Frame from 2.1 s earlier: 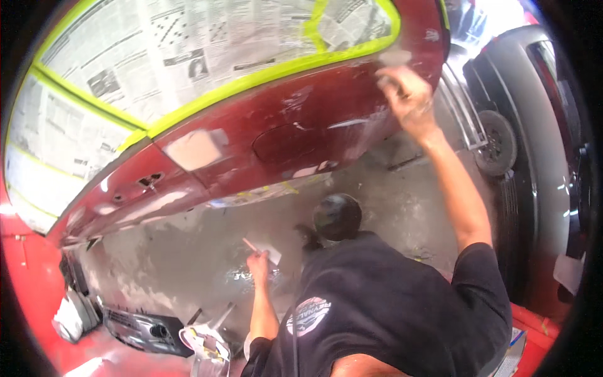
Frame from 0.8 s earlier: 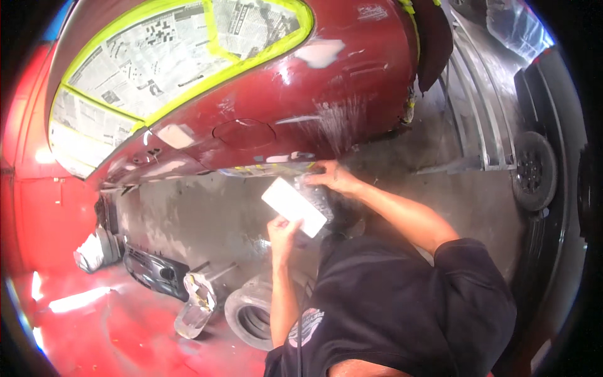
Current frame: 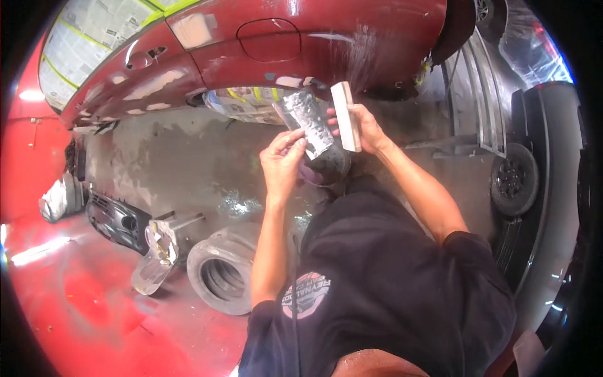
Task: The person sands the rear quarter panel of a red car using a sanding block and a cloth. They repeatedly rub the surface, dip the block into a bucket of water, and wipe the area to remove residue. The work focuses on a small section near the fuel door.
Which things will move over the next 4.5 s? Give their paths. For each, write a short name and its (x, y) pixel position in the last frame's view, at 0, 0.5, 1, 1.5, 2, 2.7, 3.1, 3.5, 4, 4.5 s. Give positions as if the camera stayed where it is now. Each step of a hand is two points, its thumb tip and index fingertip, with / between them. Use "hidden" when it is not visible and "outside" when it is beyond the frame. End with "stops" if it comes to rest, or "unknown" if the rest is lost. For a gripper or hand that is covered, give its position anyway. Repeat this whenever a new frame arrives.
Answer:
white sanding block: (346, 117) (327, 114) (351, 114) (333, 113) (307, 125) (325, 164) (339, 159) (326, 164) (353, 162) (378, 109)
dark sandpaper with yellow backing: (305, 123) (305, 130) (328, 134) (324, 134) (303, 141) (327, 165) (339, 158) (326, 164) (350, 162) (378, 112)
purple-gray cloth: (310, 172) (332, 168) (353, 163) (356, 166) (334, 170) (343, 191) (337, 181) (333, 173) (328, 165) (387, 21)
left hand: (306, 142)/(303, 131) (305, 150)/(302, 139) (333, 138)/(336, 133) (337, 144)/(330, 137) (305, 152)/(321, 146) (332, 172)/(317, 166) (324, 166)/(324, 165) (334, 173)/(331, 173) (331, 165)/(327, 161) (398, 33)/(396, 14)
right hand: (345, 105)/(330, 105) (327, 124)/(308, 109) (354, 107)/(333, 117) (338, 124)/(325, 100) (313, 137)/(305, 117) (324, 169)/(311, 154) (332, 157)/(338, 153) (330, 169)/(330, 161) (344, 159)/(346, 163) (376, 121)/(369, 102)

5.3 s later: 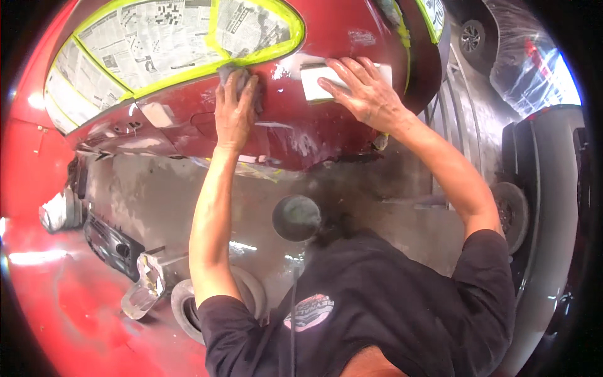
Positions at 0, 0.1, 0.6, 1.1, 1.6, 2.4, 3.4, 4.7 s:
white sanding block: (345, 81) (349, 84) (341, 81) (334, 81) (330, 76) (348, 81) (348, 85) (353, 84)
purple-gray cloth: (239, 85) (243, 82) (248, 80) (241, 87) (249, 82) stops
left hand: (251, 98)/(256, 77) (255, 98)/(261, 78) (262, 101)/(267, 83) (250, 108)/(259, 90) (253, 103)/(264, 91) (256, 105)/(265, 95) stops
right hand: (347, 97)/(325, 82) (351, 99)/(329, 83) (338, 96)/(315, 80) (338, 97)/(317, 82) (332, 93)/(310, 77) (349, 96)/(325, 77) (348, 102)/(326, 84) (348, 96)/(327, 78)

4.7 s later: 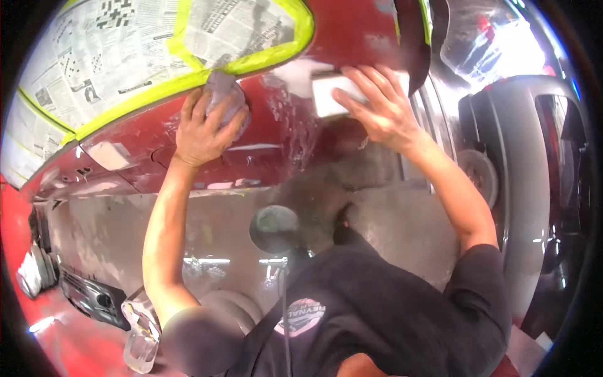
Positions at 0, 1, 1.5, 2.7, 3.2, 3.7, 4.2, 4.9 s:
white sanding block: (359, 93) (374, 100) (348, 83) (357, 86) (327, 84) (360, 90) (321, 82) (333, 84)
dark sandpaper with yellow backing: (325, 74) (343, 81) (308, 64) (322, 69) (323, 70) (325, 72) hidden hidden
right hand: (350, 106)/(331, 88) (365, 107)/(345, 91) (355, 99)/(327, 82) (352, 101)/(324, 85) (335, 100)/(305, 85) (348, 107)/(325, 87) (328, 102)/(299, 83) (342, 103)/(314, 84)

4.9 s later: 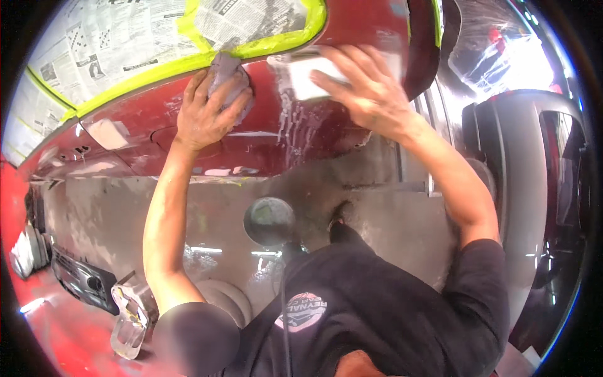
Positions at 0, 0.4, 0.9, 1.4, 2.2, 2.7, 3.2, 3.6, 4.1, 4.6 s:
white sanding block: (342, 76) (363, 81) (342, 77) (340, 86) (362, 92) (336, 75) (368, 84) (357, 77) (349, 77) (359, 76)
dark sandpaper with yellow backing: hidden (328, 62) hidden hidden (329, 74) (331, 69) (333, 64) hidden hidden hidden
right hand: (350, 96)/(323, 74) (358, 100)/(334, 79) (341, 95)/(312, 76) (338, 106)/(317, 86) (351, 106)/(328, 87) (345, 93)/(316, 74) (362, 98)/(335, 77) (352, 94)/(325, 71) (354, 97)/(328, 76) (352, 93)/(326, 70)

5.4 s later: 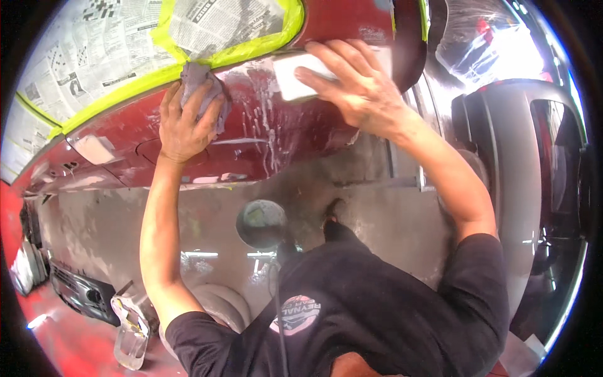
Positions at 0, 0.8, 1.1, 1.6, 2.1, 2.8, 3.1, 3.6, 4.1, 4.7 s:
white sanding block: (332, 74) (363, 77) (361, 77) (321, 74) (343, 75) (353, 76) (336, 75) (371, 80) (332, 73) (337, 72)
dark sandpaper with yellow backing: hidden (328, 58) (326, 59) hidden hidden (316, 58) hidden hidden hidden hidden
purple-gray cloth: (203, 91) (210, 86) (208, 87) (213, 83) (207, 87) (206, 87) (204, 89) (209, 85) (207, 89) (213, 82)
right hand: (340, 93)/(311, 71) (356, 90)/(325, 70) (354, 92)/(324, 71) (325, 92)/(288, 75) (338, 96)/(307, 74) (346, 97)/(320, 75) (344, 92)/(313, 73) (364, 94)/(335, 74) (340, 90)/(305, 72) (336, 92)/(301, 70)

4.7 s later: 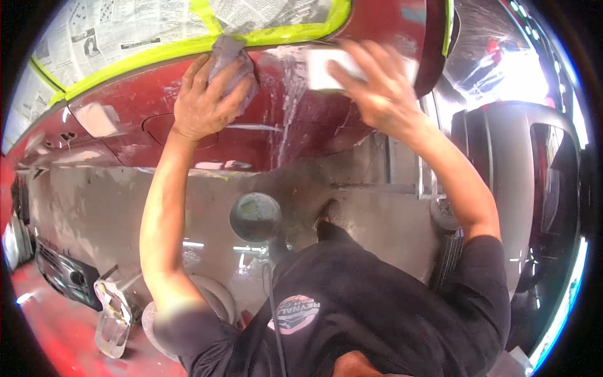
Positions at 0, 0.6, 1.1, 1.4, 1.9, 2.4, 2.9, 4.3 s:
white sanding block: (361, 71) (383, 81) (355, 173) (348, 193) (367, 190) (359, 195) (345, 201) (377, 47)
dark sandpaper with yellow backing: hidden (351, 57) (346, 183) (345, 201) (366, 198) (359, 202) (341, 206) (356, 55)
purple-gray cloth: (233, 65) (226, 71) (260, 63) (372, 49) (222, 83) (341, 51) (190, 90) (329, 226)
left hand: (238, 98)/(251, 77) (234, 99)/(245, 78) (277, 80)/(279, 53) (381, 80)/(396, 55) (241, 74)/(218, 66) (343, 48)/(337, 26) (200, 81)/(191, 67) (342, 270)/(378, 264)
right hand: (357, 90)/(328, 64) (370, 94)/(348, 68) (356, 195)/(356, 169) (354, 212)/(346, 190) (376, 205)/(365, 187) (369, 209)/(356, 192) (350, 217)/(341, 196) (369, 74)/(363, 47)

